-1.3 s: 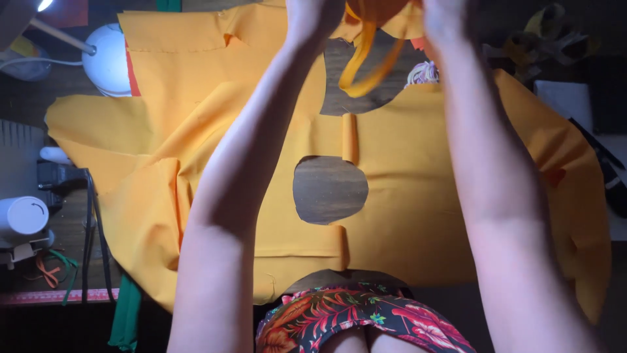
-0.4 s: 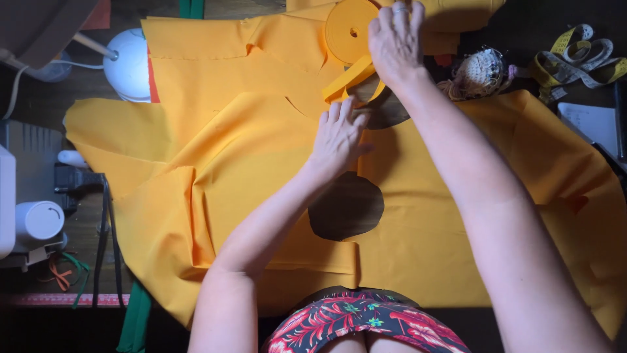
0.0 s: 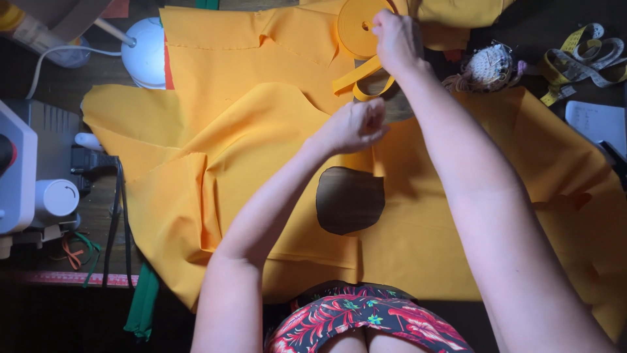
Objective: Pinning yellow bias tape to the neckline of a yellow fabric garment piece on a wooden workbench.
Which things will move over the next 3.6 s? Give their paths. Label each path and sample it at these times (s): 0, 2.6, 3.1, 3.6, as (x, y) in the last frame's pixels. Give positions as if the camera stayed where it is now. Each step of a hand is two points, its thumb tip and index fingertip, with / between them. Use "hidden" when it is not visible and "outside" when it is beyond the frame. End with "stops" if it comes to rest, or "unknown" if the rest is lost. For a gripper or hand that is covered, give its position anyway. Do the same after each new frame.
left hand: (386, 130)/(376, 124) outside unknown

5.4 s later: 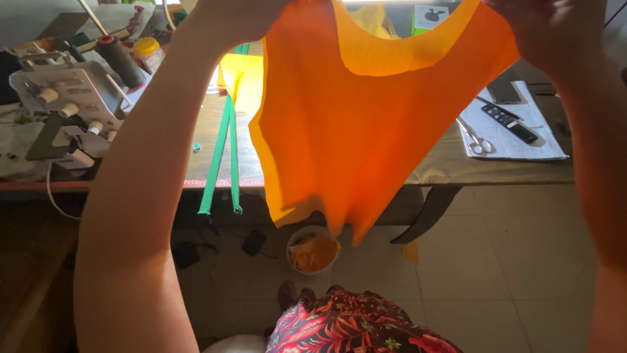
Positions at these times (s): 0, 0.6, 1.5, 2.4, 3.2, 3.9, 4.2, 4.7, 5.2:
yellow sleeveless garment piece: hidden (347, 144) (326, 134) (337, 162) (335, 157) (338, 153) stops
loose yellow thread: hidden hidden hidden (386, 145) (386, 145) (385, 129) (432, 141) (368, 70) (368, 70)

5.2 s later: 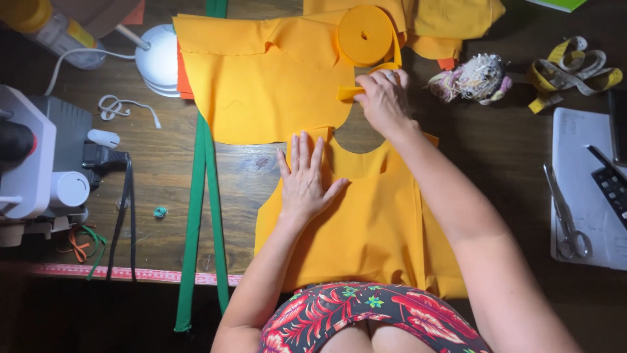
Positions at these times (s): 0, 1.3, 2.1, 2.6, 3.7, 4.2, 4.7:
yellow sleeveless garment piece: (362, 226) (362, 226) (362, 226) (364, 215) hidden outside (252, 198)
roll of yellow bias tape: (364, 34) (361, 46) (364, 51) (363, 50) (359, 44) stops
left hand: (345, 180)/(319, 138) (363, 150)/(359, 142) (350, 141)/(351, 142) (343, 149)/(346, 128) unknown
right hand: (357, 95)/(358, 84) (371, 146)/(369, 141) (376, 148)/(371, 138) (392, 128)/(390, 128) unknown

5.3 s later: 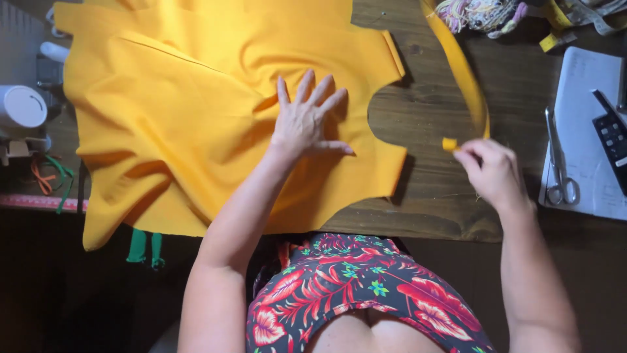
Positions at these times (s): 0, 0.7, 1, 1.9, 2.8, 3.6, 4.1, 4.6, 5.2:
roll of yellow bias tape: (453, 54) (380, 6) (382, 10) (383, 7) (381, 8) (378, 6) stops
left hand: (352, 156)/(345, 91) (363, 168)/(350, 118) (358, 142)/(360, 136) (353, 121)/(351, 116) (354, 119)/(360, 122) (349, 137)/(358, 126) (369, 132)/(364, 143) (361, 97)/(361, 99) (366, 105)/(364, 102)
right hand: (457, 154)/(462, 154) (397, 158)/(402, 159) (366, 149)/(363, 149) (363, 171)/(370, 159) (372, 161)/(374, 151) (399, 141)/(397, 134) (389, 91)/(378, 90) (403, 14)/outside (375, 112)/(377, 103)

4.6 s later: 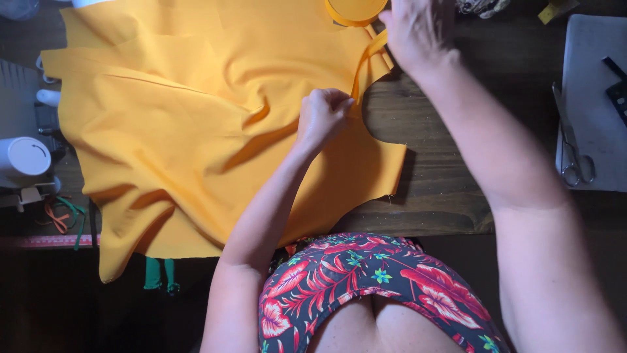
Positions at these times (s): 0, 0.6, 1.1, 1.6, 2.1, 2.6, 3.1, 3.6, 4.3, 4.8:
roll of yellow bias tape: (355, 6) (352, 9) outside outside (296, 119) (283, 162) (294, 160) (290, 169) (274, 193) (270, 189)
left hand: (350, 102)/(351, 104) (357, 109)/(354, 106) (342, 121)/(340, 123) (359, 153)/(351, 152) (383, 154)/(379, 151) (393, 166)/(390, 170) (385, 162)/(402, 169) (310, 198)/(327, 135) (355, 152)/(344, 122) (357, 141)/(355, 135)
right hand: (382, 13)/outside (367, 115)/(368, 106) (393, 38)/(392, 12) (335, 13)/outside (283, 95)/(254, 102) (264, 175)/(263, 179) (385, 138)/(380, 139) (372, 145)/(377, 120) (361, 140)/(355, 119) (356, 151)/(362, 145)

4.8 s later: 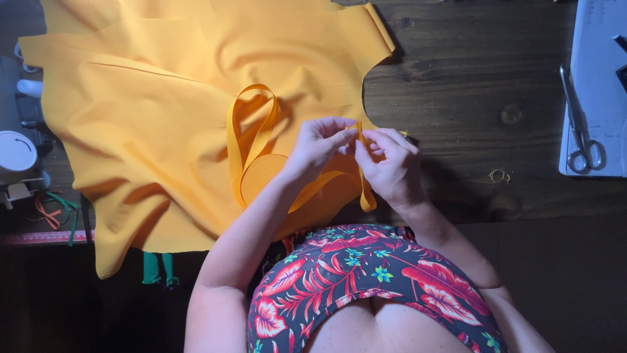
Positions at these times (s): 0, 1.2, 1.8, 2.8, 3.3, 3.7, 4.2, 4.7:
left hand: (357, 131)/(356, 124) (352, 124)/(358, 117) (355, 127)/(354, 110) (348, 110)/(347, 108) (345, 117)/(348, 112) (344, 118)/(345, 113) (351, 113)/(342, 116) (348, 111)/(342, 115)
right hand: (357, 142)/(363, 135) (367, 122)/(364, 112) (363, 121)/(362, 117) (363, 101)/(363, 101) (362, 102)/(361, 98) (367, 114)/(365, 106) stops

